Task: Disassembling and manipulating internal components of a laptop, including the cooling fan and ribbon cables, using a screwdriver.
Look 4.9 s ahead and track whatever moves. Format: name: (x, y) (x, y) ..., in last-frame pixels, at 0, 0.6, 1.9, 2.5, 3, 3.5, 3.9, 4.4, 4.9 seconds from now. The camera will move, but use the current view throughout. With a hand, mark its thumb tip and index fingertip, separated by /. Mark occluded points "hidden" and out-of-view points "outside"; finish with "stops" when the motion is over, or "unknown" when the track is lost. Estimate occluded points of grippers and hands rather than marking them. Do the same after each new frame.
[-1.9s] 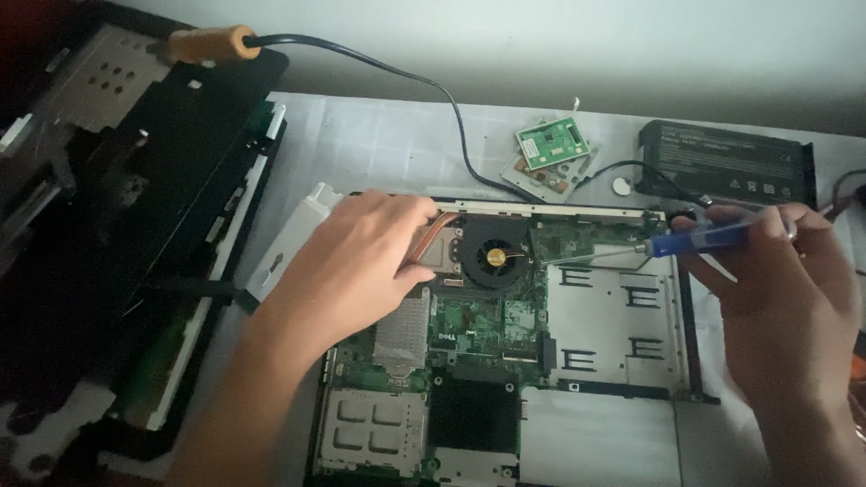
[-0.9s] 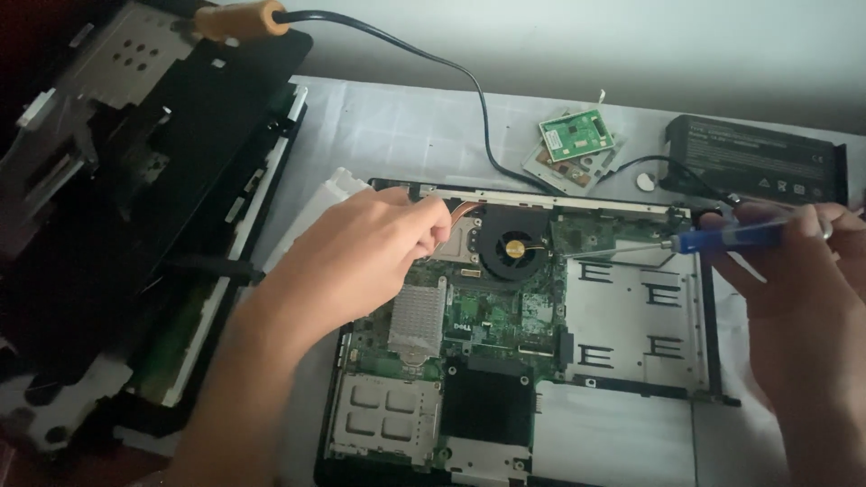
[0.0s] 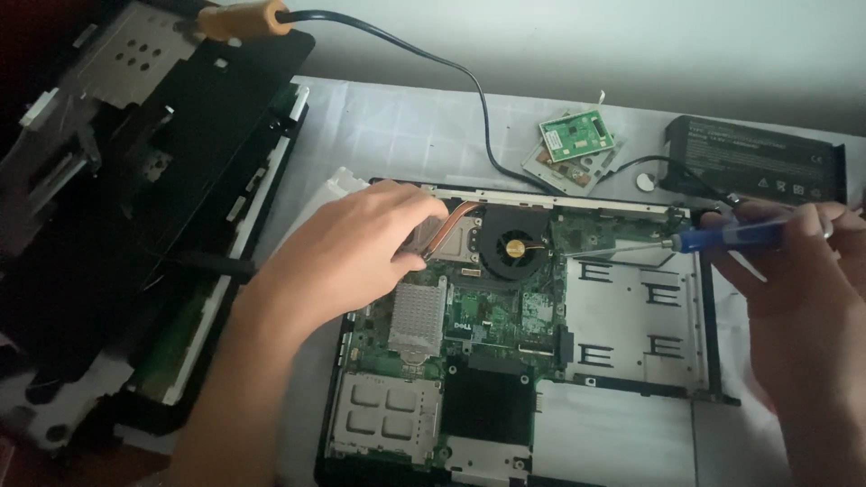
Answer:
blue-handled screwdriver: (704, 239) (706, 240) (682, 261) outside outside (859, 266) (746, 281) (766, 251) (777, 211)
left hand: (415, 260)/(434, 228) (394, 259)/(438, 224) (535, 298)/(540, 261) (613, 285)/(625, 266) (648, 241)/(660, 244) (532, 252)/(547, 220) (487, 254)/(502, 238) (472, 303)/(476, 298) (440, 199)/(437, 196)
right hand: (808, 211)/(808, 218) (808, 211)/(812, 218) (770, 237)/(782, 217) outside/(805, 246) outside outside/(808, 254) (837, 218)/(725, 263) (831, 250)/(765, 228) (851, 204)/(777, 189)

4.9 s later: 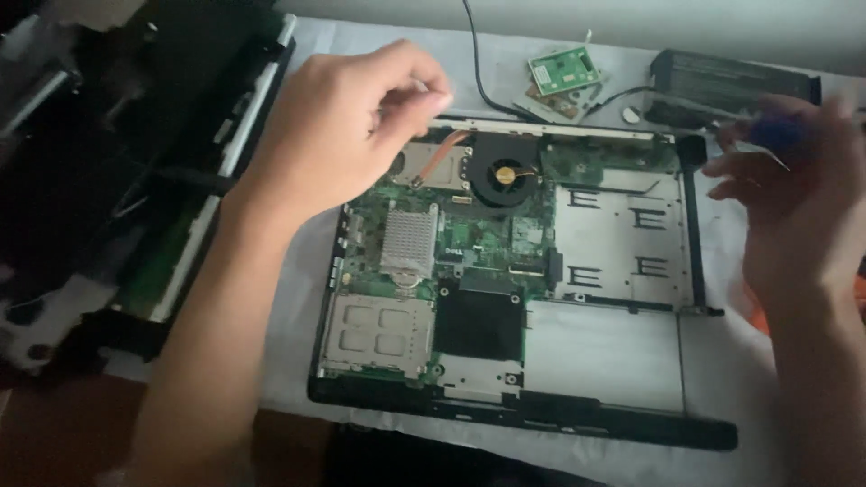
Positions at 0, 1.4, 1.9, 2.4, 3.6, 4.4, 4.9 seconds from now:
blue-handled screwdriver: (765, 130) hidden hidden (725, 175) (721, 159) (712, 164) (756, 147)
metal hard drive caddy: (38, 92) (38, 92) (57, 82) outside (486, 330) (480, 322) (485, 320)
left hand: (440, 102)/(437, 101) (204, 255)/(268, 191) (30, 122)/(5, 73) outside (487, 391)/(495, 350) (495, 376)/(498, 266) (502, 389)/(513, 274)

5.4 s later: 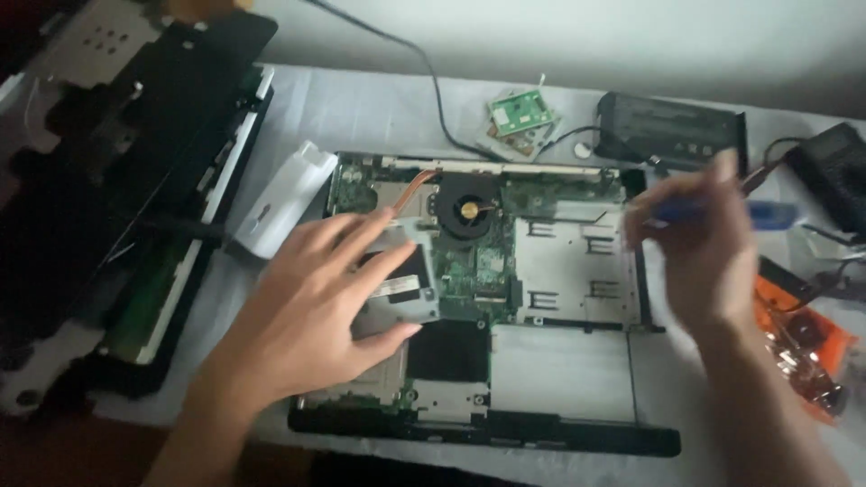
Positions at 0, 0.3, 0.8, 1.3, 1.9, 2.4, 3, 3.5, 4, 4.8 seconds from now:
blue-handled screwdriver: (666, 214) (636, 237) (566, 262) (587, 241) (649, 229) (640, 227) (673, 245) (725, 184) (639, 246) hidden
metal hard drive caddy: (392, 277) (343, 255) (336, 290) (217, 282) (1, 135) (19, 150) outside stops
left hand: (416, 329)/(414, 244) (369, 298)/(353, 218) (362, 326)/(353, 245) (228, 309)/(180, 247) outside outside/(3, 122) (324, 163)/(283, 157) (502, 189)/(514, 149) (274, 172)/(280, 151) (156, 170)/(161, 148)
right hand: (728, 164)/(656, 208) (726, 200)/(595, 223) (548, 280)/(543, 254) (592, 244)/(582, 229) (661, 221)/(641, 233) (660, 263)/(640, 237) (746, 232)/(673, 230) (779, 161)/(691, 190) (617, 237)/(606, 228) unknown

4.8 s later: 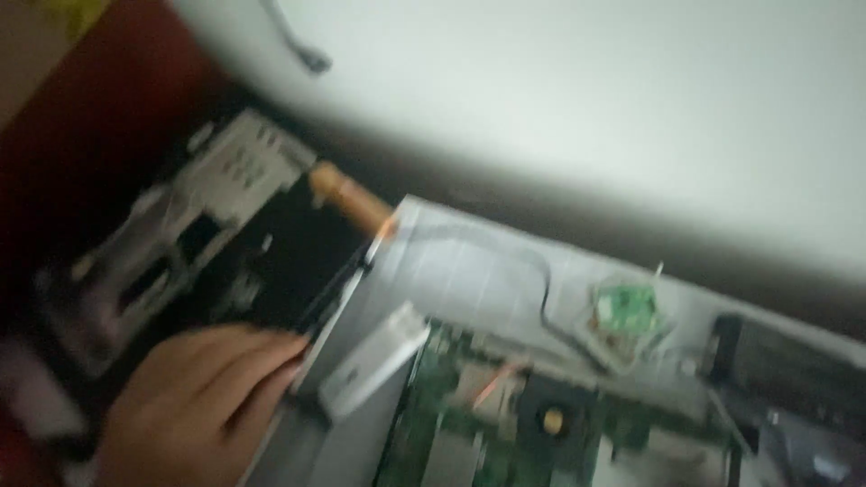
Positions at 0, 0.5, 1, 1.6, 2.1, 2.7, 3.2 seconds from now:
blue-handled screwdriver: hidden hidden hidden (368, 410) outside outside outside
black speaker assembly with wires: (298, 387) (298, 387) (298, 387) (258, 384) (350, 443) outside outside
left hand: (289, 370)/(296, 344) (225, 332)/(229, 301) (210, 419)/(224, 372) (218, 404)/(205, 408) outside outside outside/(459, 462)

